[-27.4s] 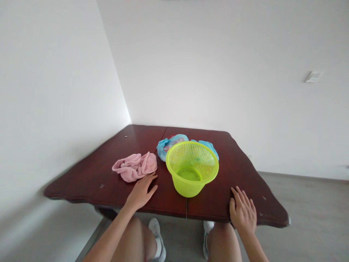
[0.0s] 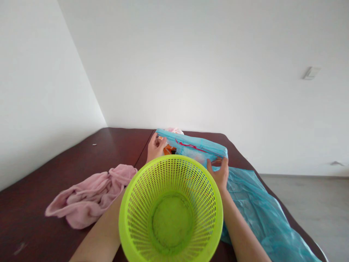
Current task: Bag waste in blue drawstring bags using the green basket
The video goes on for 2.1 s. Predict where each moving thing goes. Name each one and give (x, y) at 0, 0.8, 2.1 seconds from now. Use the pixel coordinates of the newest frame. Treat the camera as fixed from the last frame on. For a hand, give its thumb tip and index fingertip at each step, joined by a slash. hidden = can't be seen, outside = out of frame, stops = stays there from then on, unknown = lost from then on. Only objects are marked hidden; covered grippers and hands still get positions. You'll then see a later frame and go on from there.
blue drawstring bag with waste: (193, 147) (188, 143) (190, 137)
left hand: (167, 136)/(164, 133) (167, 128)/(157, 115) (178, 143)/(171, 127)
right hand: (208, 160)/(214, 160) (221, 156)/(218, 154) (199, 147)/(209, 135)

